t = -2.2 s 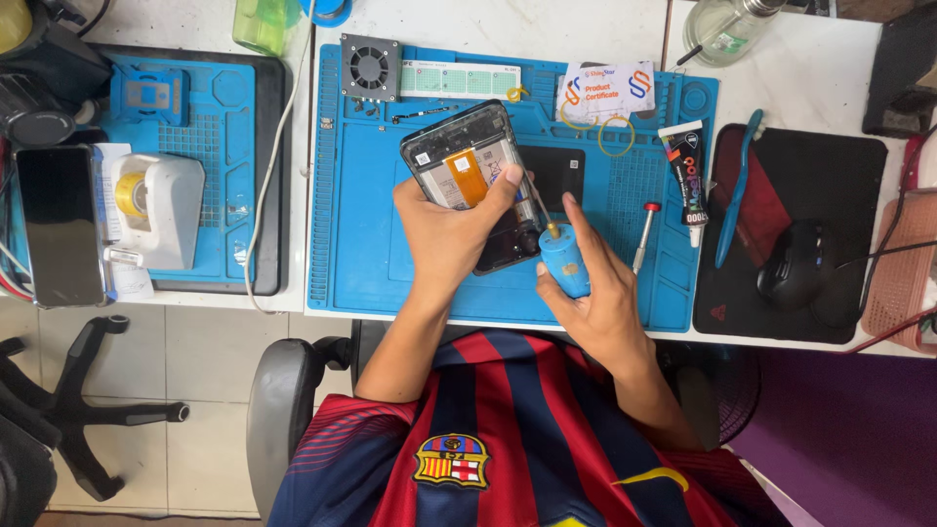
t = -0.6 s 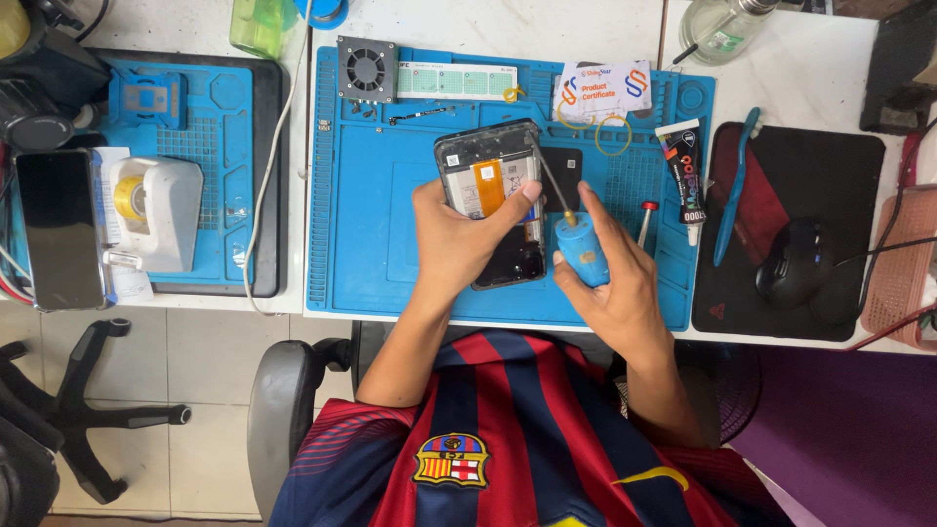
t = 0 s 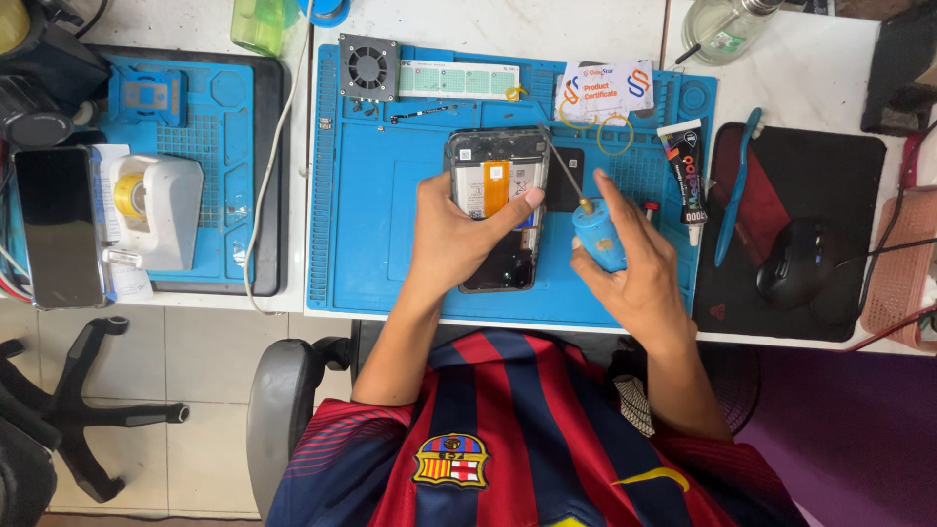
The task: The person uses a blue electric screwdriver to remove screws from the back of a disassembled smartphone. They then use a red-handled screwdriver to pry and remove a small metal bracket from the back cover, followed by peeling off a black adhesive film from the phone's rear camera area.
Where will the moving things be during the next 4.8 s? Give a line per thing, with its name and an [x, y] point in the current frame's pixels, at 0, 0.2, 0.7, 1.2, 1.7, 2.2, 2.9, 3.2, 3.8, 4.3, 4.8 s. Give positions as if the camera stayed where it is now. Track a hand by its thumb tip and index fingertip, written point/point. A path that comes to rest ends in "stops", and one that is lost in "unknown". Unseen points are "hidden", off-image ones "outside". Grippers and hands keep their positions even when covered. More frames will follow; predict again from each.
disassembled smartphone: [496, 209] [495, 209] [490, 205] [479, 204] [477, 208] [472, 197] [486, 192] [490, 195] [492, 197] stops
blue electric screwdriver: [599, 237] [608, 235] [613, 232] [613, 231] [630, 226] [634, 243] [548, 264] [549, 263] [554, 267] [559, 263] [565, 257]
left hand: [535, 195]/[526, 178] [530, 198]/[512, 168] [527, 195]/[504, 153] [515, 197]/[500, 155] [516, 208]/[503, 164] [511, 200]/[500, 157] [508, 147]/[502, 124] [523, 153]/[511, 136] [527, 162]/[508, 160] [529, 166]/[506, 161] [531, 171]/[506, 164]
right hand: [579, 247]/[600, 173] [588, 246]/[606, 172] [593, 244]/[608, 171] [596, 245]/[604, 175] [613, 238]/[620, 172] [610, 251]/[626, 187] [526, 262]/[560, 199] [527, 264]/[563, 199] [529, 266]/[572, 201] [531, 264]/[569, 195] [538, 260]/[571, 192]

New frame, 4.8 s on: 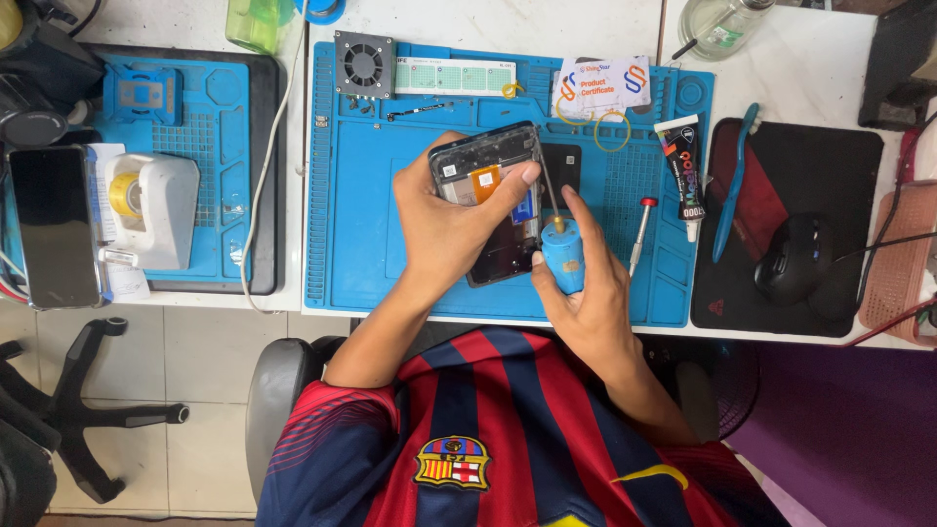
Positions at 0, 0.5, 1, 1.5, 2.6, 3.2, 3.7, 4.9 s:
disassembled smartphone: [490, 202] [494, 210] [483, 195] [488, 245] [505, 261] [505, 261] [505, 261] [508, 247]
blue electric screwdriver: [564, 256] [571, 252] [587, 255] [625, 223] [664, 235] [728, 317] [718, 250] [582, 251]
left hand: [530, 170]/[505, 162] [535, 173]/[509, 168] [514, 151]/[478, 137] [532, 271]/[543, 213] [544, 237]/[551, 206] [477, 255]/[479, 244] [364, 102]/[356, 105] [505, 266]/[519, 200]
right hand: [537, 259]/[570, 190] [546, 255]/[574, 187] [557, 257]/[590, 190] [592, 233]/[611, 183] [643, 253]/[622, 215] [689, 325]/[672, 278] [685, 267]/[681, 221] [552, 284]/[580, 175]

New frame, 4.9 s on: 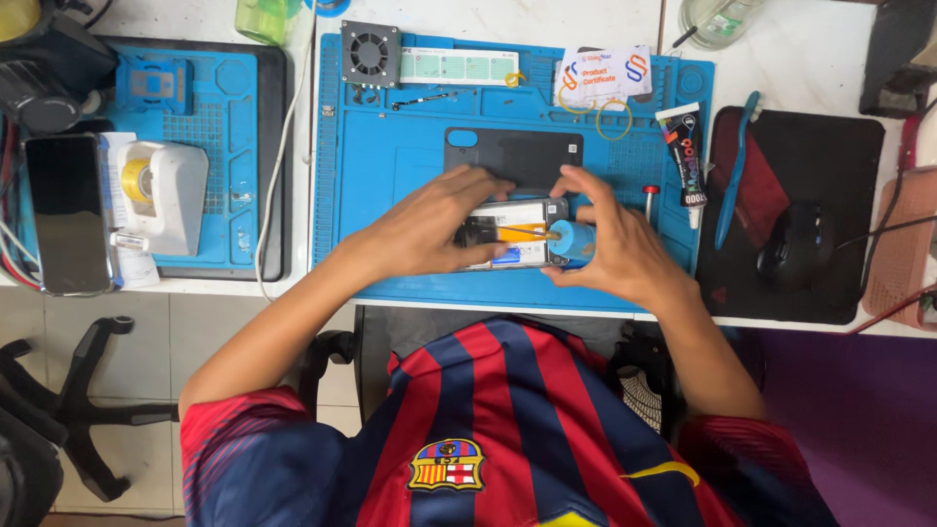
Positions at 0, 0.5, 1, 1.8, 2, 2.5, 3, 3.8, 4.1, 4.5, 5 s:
disassembled smartphone: [498, 236] [498, 223] [469, 182] [478, 163] [474, 160] [475, 163] [480, 173] [486, 180] [486, 184] [460, 186] [460, 193]
blue electric screwdriver: [572, 242] [616, 204] [568, 259] [563, 259] [565, 263] [565, 265] [567, 254] [572, 241] [603, 232] [610, 224] [604, 221]
left hand: [497, 257]/[509, 192] [524, 232]/[541, 178] [502, 161]/[506, 141] [513, 142]/[510, 121] [514, 144]/[507, 117] [512, 153]/[501, 119] [519, 154]/[494, 133] [518, 153]/[502, 139] [523, 162]/[504, 142] [505, 172]/[484, 140] [511, 191]/[488, 156]
right hand: [545, 275]/[568, 166] [568, 240]/[606, 124] [543, 266]/[581, 188] [542, 270]/[574, 189] [542, 275]/[574, 196] [543, 276]/[573, 198] [541, 265]/[575, 187] [548, 250]/[579, 178] [586, 243]/[601, 170] [594, 233]/[599, 166] [591, 236]/[591, 164]

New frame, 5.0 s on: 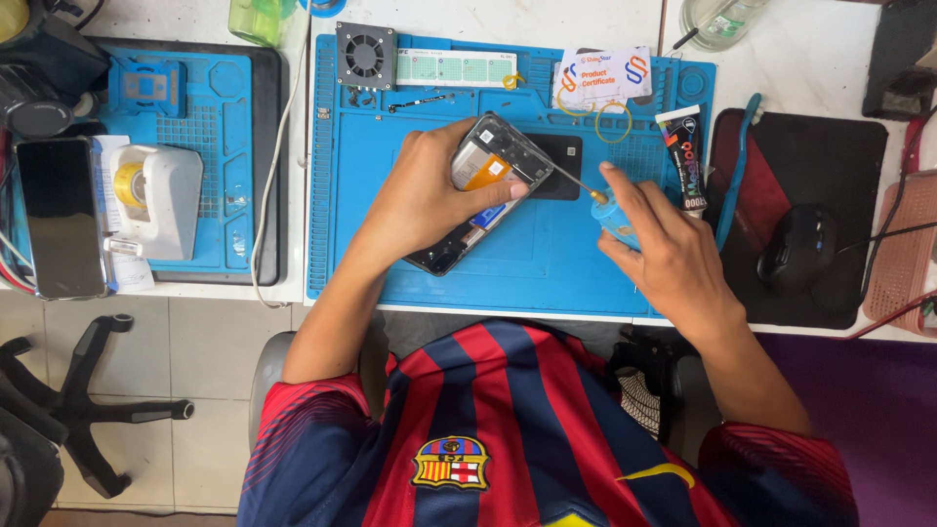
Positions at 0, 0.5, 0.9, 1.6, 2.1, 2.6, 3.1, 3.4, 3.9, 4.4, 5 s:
disassembled smartphone: [473, 193] [453, 171] [397, 181] [463, 201] [448, 181] [458, 187] [470, 193] [474, 199] stops
blue electric screwdriver: [618, 221] [619, 151] [629, 101] outside [599, 212] [606, 211] [612, 205] [607, 204] [607, 204] [605, 203] [608, 210]
left hand: [524, 191]/[500, 153] [490, 135]/[448, 94] [431, 140]/[384, 94] [500, 170]/[463, 101] [477, 138]/[457, 111] [488, 152]/[464, 131] [513, 165]/[487, 141] [521, 179]/[494, 145] [526, 179]/[497, 144] [532, 184]/[497, 151] [528, 181]/[496, 143]
right hand: [603, 236]/[606, 163] [614, 193]/[591, 142] [619, 134]/[597, 122] [581, 23]/outside [573, 229]/[590, 140] [595, 225]/[607, 149] [605, 220]/[612, 148] [601, 217]/[607, 145] [597, 221]/[607, 144] stops

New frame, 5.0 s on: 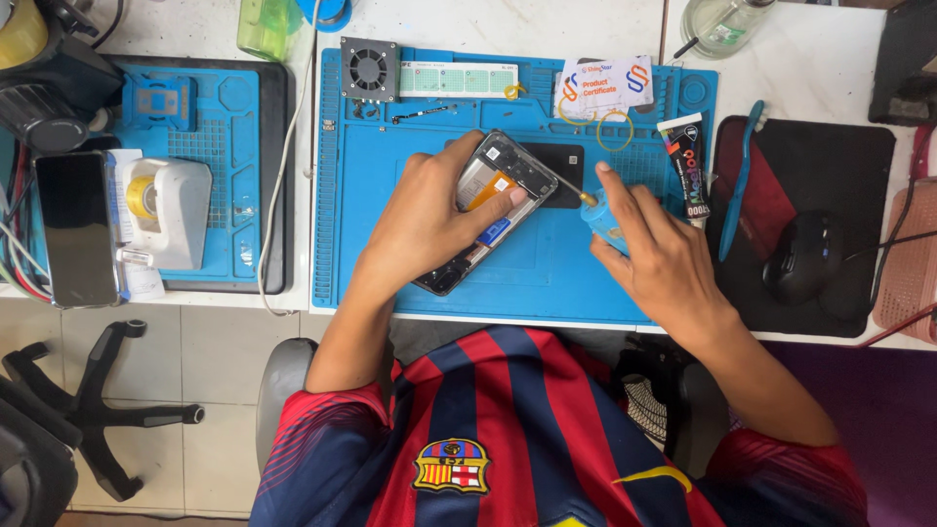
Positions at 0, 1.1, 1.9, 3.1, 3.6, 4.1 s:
disassembled smartphone: [474, 212] [457, 228] [444, 263] [444, 242] [463, 219] [481, 223]
blue electric screwdriver: [606, 222] [625, 219] [663, 210] [643, 232] [638, 240] [635, 237]
left hand: [524, 195]/[493, 157] [512, 228]/[499, 168] [499, 297]/[511, 243] [500, 272]/[518, 209] [525, 220]/[502, 167] [541, 216]/[521, 159]
right hand: [594, 239]/[602, 165] [617, 238]/[610, 167] [647, 230]/[634, 165] [640, 257]/[620, 197] [623, 252]/[623, 185] [617, 247]/[626, 181]

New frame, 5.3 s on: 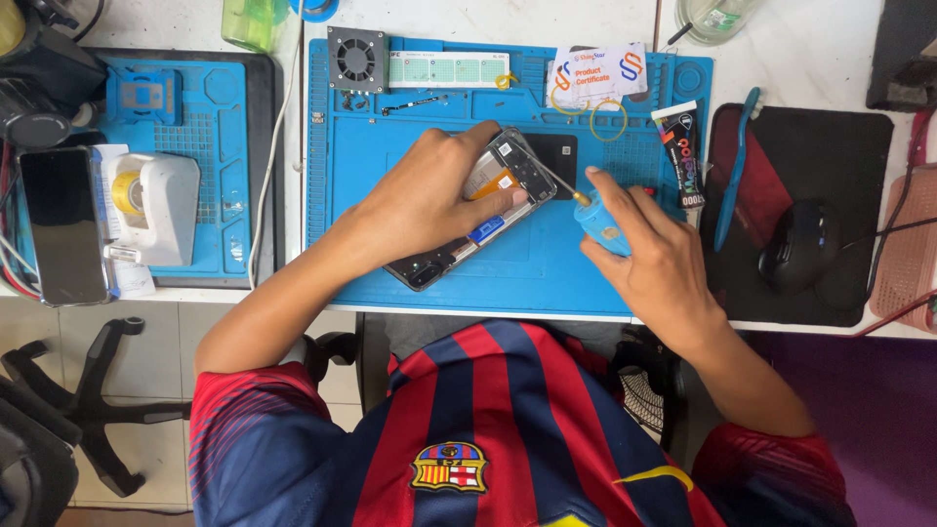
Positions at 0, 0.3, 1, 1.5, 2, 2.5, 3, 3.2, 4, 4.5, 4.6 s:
disassembled smartphone: [464, 209] [460, 214] [455, 217] [485, 240] [493, 246] [494, 246] [500, 251] stops
blue electric screwdriver: [603, 227] [604, 218] [619, 215] [640, 206] [655, 183] [636, 190] [632, 204] [631, 219] [647, 196] [638, 177] [639, 177]
left hand: [522, 198]/[498, 153] [520, 205]/[497, 152] [515, 214]/[499, 159] [533, 258]/[543, 200] [536, 265]/[544, 212] [538, 259]/[532, 196] [485, 192]/[498, 171] [474, 197]/[490, 172] [389, 118]/[365, 114] [374, 129]/[383, 115] [381, 125]/[388, 116]
right hand: [587, 237]/[589, 170] [591, 234]/[588, 168] [603, 229]/[606, 165] [609, 218]/[623, 156] [618, 203]/[629, 136] [608, 216]/[605, 152] [608, 229]/[595, 172] [607, 244]/[593, 183] [614, 201]/[637, 153] [627, 162]/[656, 132] [625, 160]/[656, 133]

